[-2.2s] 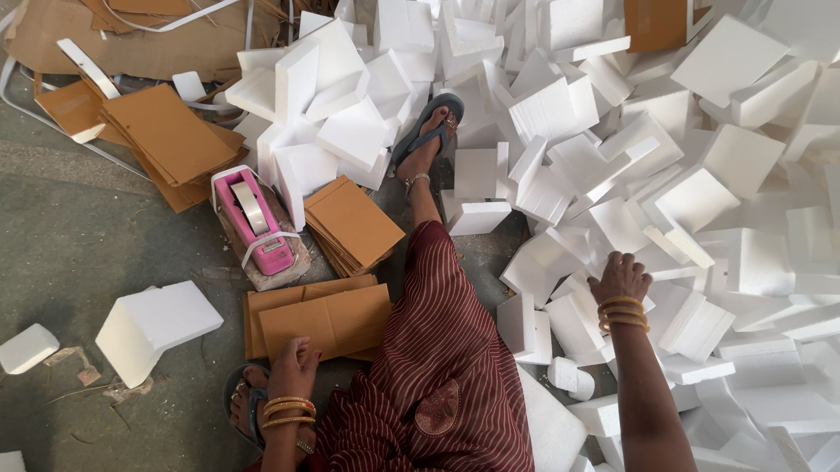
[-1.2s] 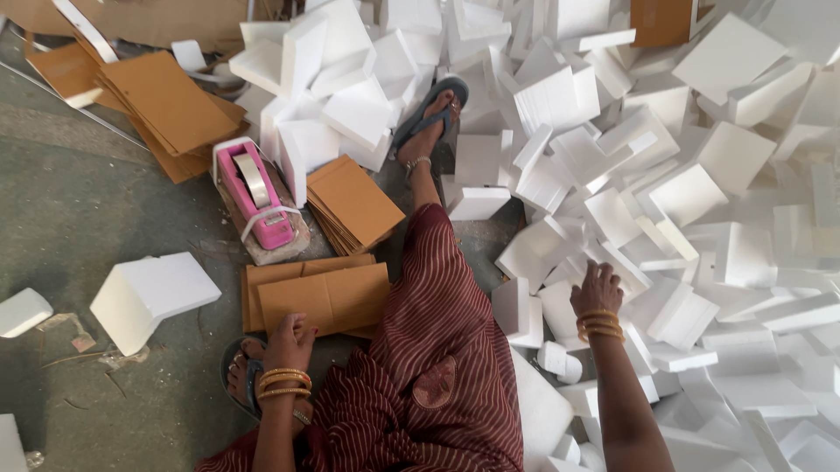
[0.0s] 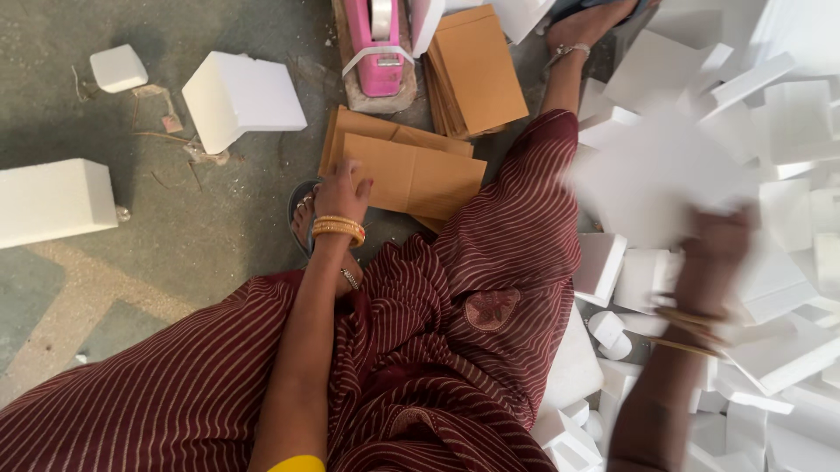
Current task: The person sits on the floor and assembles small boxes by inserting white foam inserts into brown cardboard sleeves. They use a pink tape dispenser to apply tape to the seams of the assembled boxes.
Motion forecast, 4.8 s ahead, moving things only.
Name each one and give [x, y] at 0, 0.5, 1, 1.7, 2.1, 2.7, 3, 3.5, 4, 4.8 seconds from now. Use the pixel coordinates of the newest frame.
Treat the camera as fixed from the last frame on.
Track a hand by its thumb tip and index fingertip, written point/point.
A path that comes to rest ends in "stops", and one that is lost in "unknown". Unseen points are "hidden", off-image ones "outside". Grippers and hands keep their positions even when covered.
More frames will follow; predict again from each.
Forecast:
white L-shaped foam insert: [656, 170] [451, 193] [433, 188] [392, 172] [400, 180] [392, 156] [380, 167] [397, 159] [393, 164] [387, 133]
creased brown cardboard sheet: [412, 178] [397, 179] [395, 157] [422, 162] [386, 152] [403, 149] [411, 147] hidden hidden hidden
brown cardboard liner sheet: [480, 71] [480, 71] [480, 71] [480, 71] [480, 71] [480, 71] [480, 71] [472, 66] [453, 124] [390, 178]
left hand: [370, 182]/[355, 166] [368, 179]/[347, 158] [422, 188]/[393, 160] [362, 180]/[335, 160] [372, 182]/[343, 167] [361, 177]/[333, 166] [369, 157]/[354, 133] [382, 144]/[376, 119] [384, 141]/[381, 123] [394, 154]/[378, 121]
right hand: [699, 204]/[703, 205] [427, 199]/[451, 184] [405, 211]/[422, 178] [415, 205]/[440, 149] [420, 204]/[436, 169] [414, 184]/[430, 164] [395, 190]/[415, 190] [449, 125]/[502, 63] [415, 187]/[471, 127] [370, 212]/[404, 165]

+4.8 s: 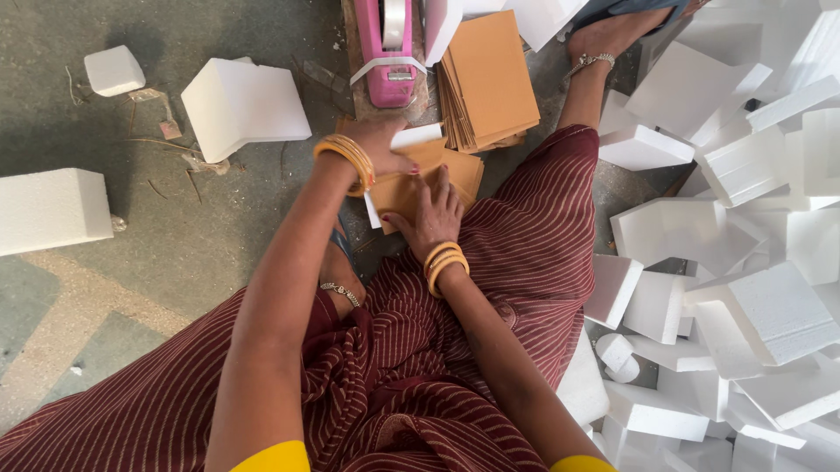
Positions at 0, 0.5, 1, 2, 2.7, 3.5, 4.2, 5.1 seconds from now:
white L-shaped foam insert: [409, 142] [414, 150] [408, 153] [404, 147] [406, 137] [409, 141] [405, 166] [408, 182]
creased brown cardboard sheet: hidden hidden [405, 131] hidden hidden hidden hidden [411, 162]
left hand: [416, 163]/[400, 126] [398, 158]/[399, 131] [412, 167]/[385, 107] [393, 155]/[379, 129] [390, 140]/[384, 121] [389, 151]/[385, 126] [380, 166]/[384, 151] [383, 177]/[387, 153]
right hand: [388, 220]/[425, 174] [408, 180]/[421, 154] [420, 162]/[427, 128] [427, 148]/[431, 113] [421, 176]/[421, 174] [404, 157]/[422, 130] [406, 104]/[421, 59] [409, 154]/[418, 90]

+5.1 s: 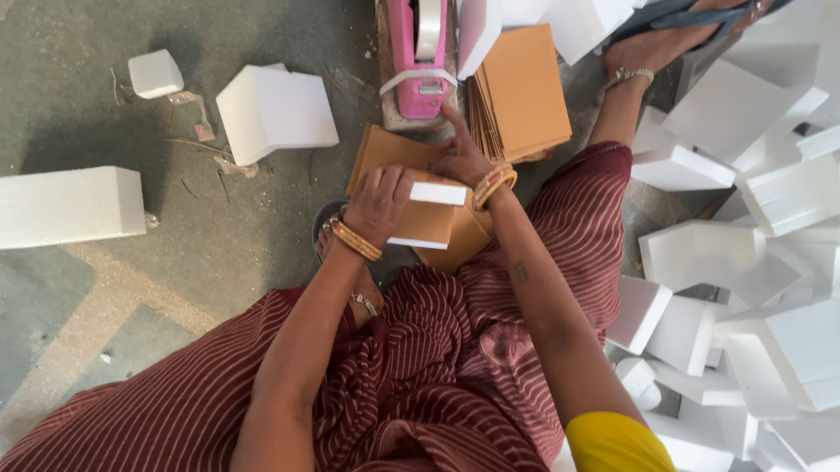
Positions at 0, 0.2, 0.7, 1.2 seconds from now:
white L-shaped foam insert: [427, 199] [428, 202] [404, 149] [408, 145]
brown cardboard liner sheet: [423, 222] [425, 224] [408, 175] [399, 171]
left hand: [402, 193]/[407, 170] [401, 195]/[406, 171] [378, 177]/[346, 159] [398, 197]/[374, 186]
right hand: [429, 168]/[441, 105] [436, 164]/[449, 119] [447, 206]/[461, 189] [444, 201]/[472, 153]

